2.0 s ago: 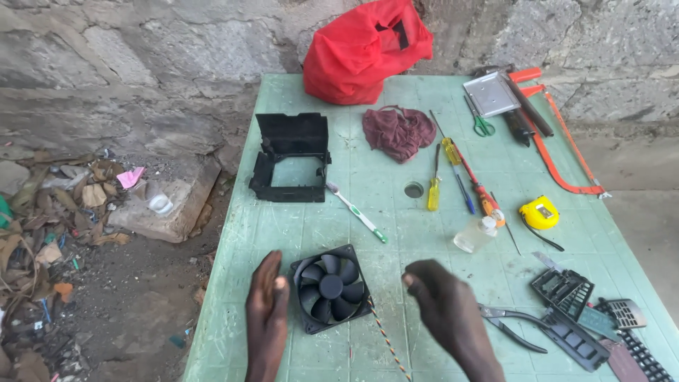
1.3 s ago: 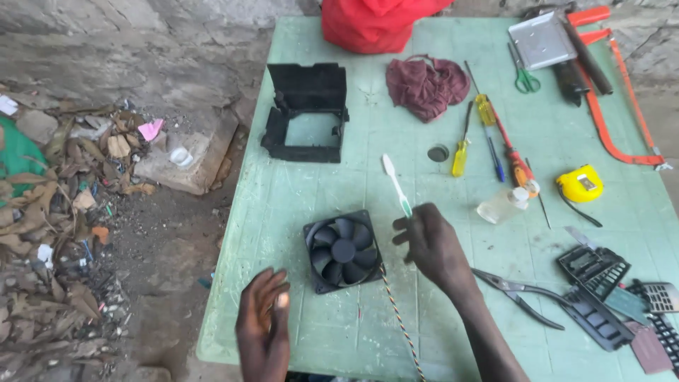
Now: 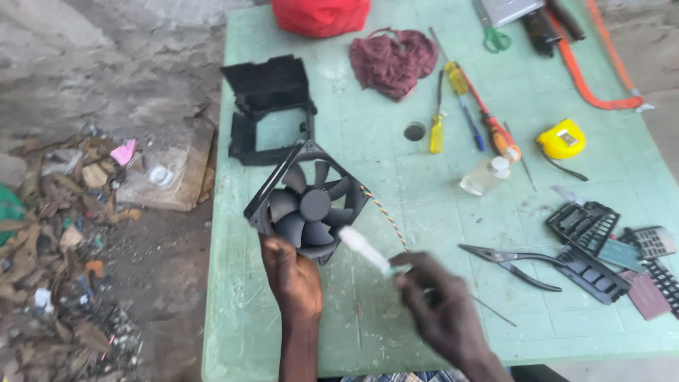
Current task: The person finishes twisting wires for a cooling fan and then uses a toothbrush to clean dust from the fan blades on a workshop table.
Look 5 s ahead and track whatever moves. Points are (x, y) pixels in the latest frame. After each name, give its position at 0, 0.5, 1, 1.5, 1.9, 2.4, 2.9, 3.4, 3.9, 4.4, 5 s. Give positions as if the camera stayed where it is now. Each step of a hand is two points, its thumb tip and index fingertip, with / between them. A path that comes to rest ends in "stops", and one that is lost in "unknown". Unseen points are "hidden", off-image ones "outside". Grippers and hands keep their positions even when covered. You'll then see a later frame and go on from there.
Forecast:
black cooling fan with twisted wires: (314, 204) (312, 195) (301, 189) (311, 186) (297, 196) (297, 199) (291, 209) (307, 212) (329, 217) (348, 236) (393, 264)
white and green toothbrush: (390, 270) (405, 290) (418, 293) (435, 282) (386, 289) (378, 281) (404, 288) (402, 275) (462, 240) (544, 241) (431, 195)
left hand: (274, 246)/(271, 206) (262, 229)/(285, 194) (253, 226)/(275, 184) (270, 233)/(280, 197) (280, 258)/(292, 247) (284, 259)/(271, 238) (261, 280)/(261, 235) (288, 271)/(283, 275) (274, 269)/(285, 234) (296, 246)/(316, 239) (369, 277)/(357, 221)
right hand: (398, 279)/(391, 270) (416, 300)/(406, 294) (428, 304)/(420, 295) (448, 293)/(446, 284) (390, 304)/(391, 291) (382, 296)/(382, 284) (412, 305)/(422, 322) (412, 290)/(411, 296) (474, 250)/(474, 249) (566, 254)/(570, 248) (440, 202)/(443, 191)

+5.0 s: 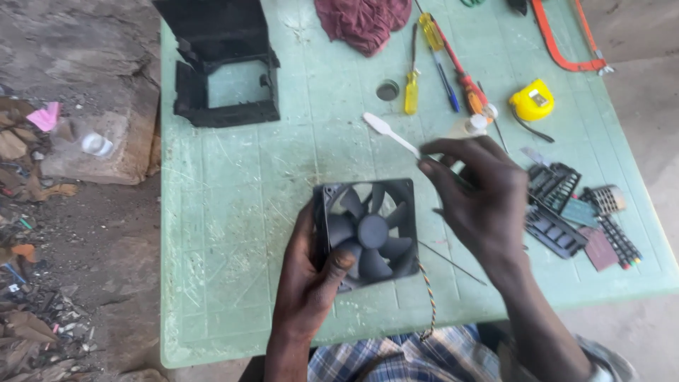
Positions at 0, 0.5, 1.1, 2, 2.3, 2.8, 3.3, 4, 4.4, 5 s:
black cooling fan with twisted wires: (371, 231) (372, 233) (377, 238) (350, 238) (365, 257) (374, 271) (366, 270) (362, 250) (341, 245) (327, 240)
white and green toothbrush: (417, 152) (424, 207) (391, 206) (385, 219) (378, 212) (428, 199) (465, 195) (445, 226) (429, 234) (445, 179)
left hand: (349, 246)/(331, 185) (332, 241)/(347, 189) (341, 245)/(358, 211) (311, 247)/(332, 203) (328, 261)/(349, 212) (329, 270)/(356, 223) (316, 266)/(346, 225) (321, 258)/(334, 218) (305, 256)/(314, 214) (283, 256)/(297, 219)
right hand: (422, 162)/(426, 150) (431, 219)/(434, 212) (401, 215)/(401, 203) (390, 233)/(393, 217) (388, 218)/(382, 206) (440, 211)/(436, 199) (474, 205)/(474, 189) (453, 236)/(453, 227) (438, 235)/(440, 230) (451, 185)/(455, 184)

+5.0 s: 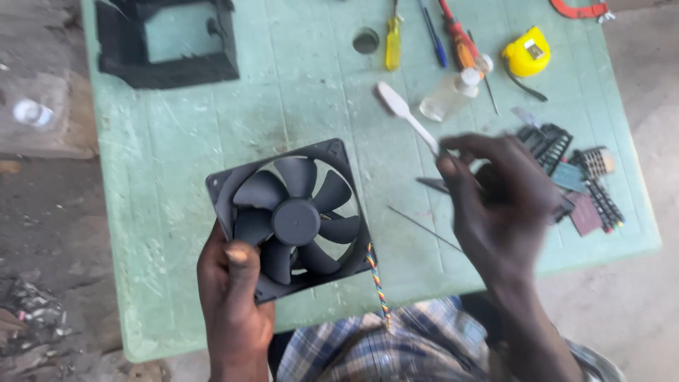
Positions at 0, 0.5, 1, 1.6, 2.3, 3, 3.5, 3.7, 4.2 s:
black cooling fan with twisted wires: (295, 222) (212, 223) (289, 227) (362, 210) (418, 212) (406, 233) (415, 225) (402, 240) (376, 215)
white and green toothbrush: (433, 144) (429, 163) (411, 181) (388, 165) stops
black plastic fan housing: (168, 34) (168, 34) (168, 34) (168, 34) (165, 17) (246, 213) (263, 216) (263, 216) (278, 196)
left hand: (239, 246)/(260, 197) (146, 261)/(180, 226) (237, 255)/(247, 213) (235, 205)/(253, 177) (119, 18)/(110, 41) (208, 236)/(203, 228) (160, 213)/(160, 230) (77, 204)/(69, 180) (210, 202)/(192, 232)
right hand: (440, 152)/(445, 150) (449, 182)/(432, 160) (433, 181)/(434, 176) (399, 217)/(381, 197) (465, 227)/(456, 199) (459, 235)/(444, 205) (471, 232)/(453, 202) (450, 244)/(432, 218) (427, 221)/(427, 187)

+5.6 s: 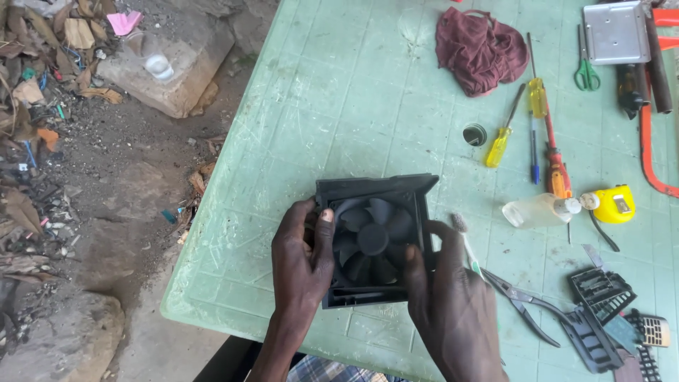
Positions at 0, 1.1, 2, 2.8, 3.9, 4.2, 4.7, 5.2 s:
black cooling fan with twisted wires: (371, 240) (397, 244) (385, 242) (386, 239) (386, 237) (381, 233) (363, 223) (358, 226)
black plastic fan housing: (371, 238) (387, 247) (376, 244) (372, 237) (375, 232) (371, 226) (354, 218) (350, 221)
left hand: (329, 217)/(327, 204) (342, 216)/(337, 204) (345, 219)/(339, 190) (344, 229)/(327, 188) (357, 281)/(387, 289) (346, 290)/(382, 279) (336, 269)/(366, 269) (338, 291)/(364, 275)
right hand: (411, 253)/(427, 232) (442, 274)/(441, 236) (425, 274)/(423, 244) (430, 242)/(431, 258) (438, 277)/(435, 257) (439, 270)/(418, 254) (411, 254)/(395, 230) (414, 247)/(415, 261)

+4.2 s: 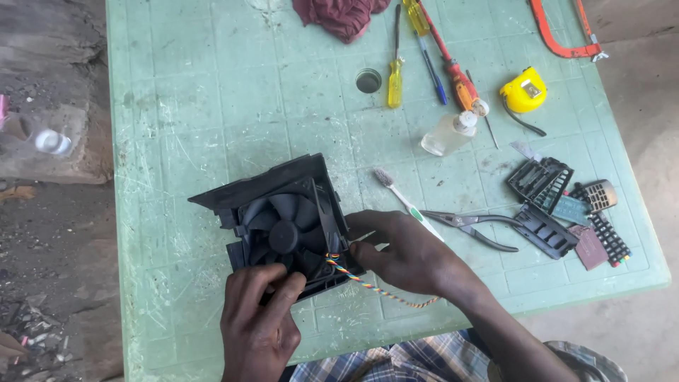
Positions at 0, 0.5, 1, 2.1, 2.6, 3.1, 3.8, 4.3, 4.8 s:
black cooling fan with twisted wires: (284, 237) (259, 237) (261, 238) (270, 250) (270, 258) (271, 261) (273, 257) (272, 259) (280, 242)
black plastic fan housing: (284, 228) (256, 230) (257, 232) (262, 245) (262, 252) (266, 260) (268, 252) (263, 254) (272, 241)
left hand: (272, 307)/(301, 282) (249, 295)/(278, 282) (269, 310)/(285, 285) (277, 317)/(312, 284) (332, 318)/(313, 277) (211, 316)/(187, 299) (248, 294)/(183, 252) (205, 250)/(158, 216) (230, 224)/(185, 211)
right hand: (356, 246)/(335, 238) (315, 247)/(304, 224) (321, 236)/(331, 247) (310, 234)/(339, 253) (328, 212)/(313, 216) (316, 247)/(308, 224) (317, 263)/(319, 215) (312, 226)/(310, 167) (268, 200)/(281, 188)

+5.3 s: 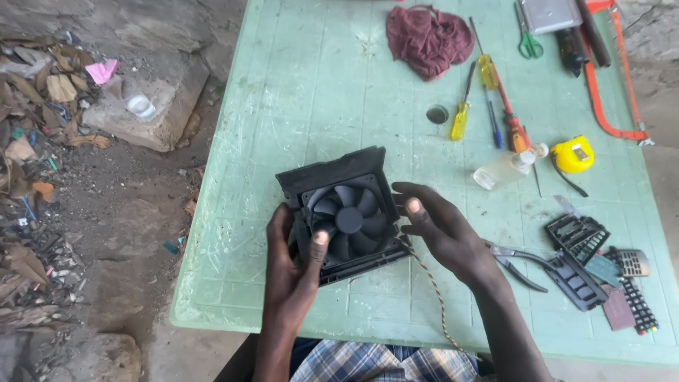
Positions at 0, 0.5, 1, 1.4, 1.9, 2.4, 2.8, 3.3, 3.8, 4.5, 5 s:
black cooling fan with twisted wires: (349, 221) (350, 212) (372, 87) (371, 94) (366, 95) (367, 93) (367, 94) (368, 94) (372, 93) stops
black plastic fan housing: (342, 215) (345, 208) (370, 87) (369, 94) (363, 96) (364, 94) (365, 95) (365, 95) (369, 93) (373, 96) (361, 96)
left hand: (322, 236)/(288, 199) (319, 227)/(289, 192) (326, 75)/(321, 48) (318, 83)/(319, 58) (313, 89)/(316, 66) (314, 88)/(317, 62) (316, 87)/(319, 62) (315, 88)/(319, 64) (321, 86)/(318, 61) (326, 88)/(323, 64) (313, 88)/(313, 66)
right hand: (412, 203)/(390, 189) (402, 206)/(382, 176) (414, 96)/(415, 60) (420, 116)/(423, 82) (347, 187)/(335, 196) (330, 220)/(326, 227) (328, 220)/(325, 228) (329, 222)/(325, 229) (396, 167)/(421, 136) (419, 127)/(415, 124) (429, 132)/(422, 119)

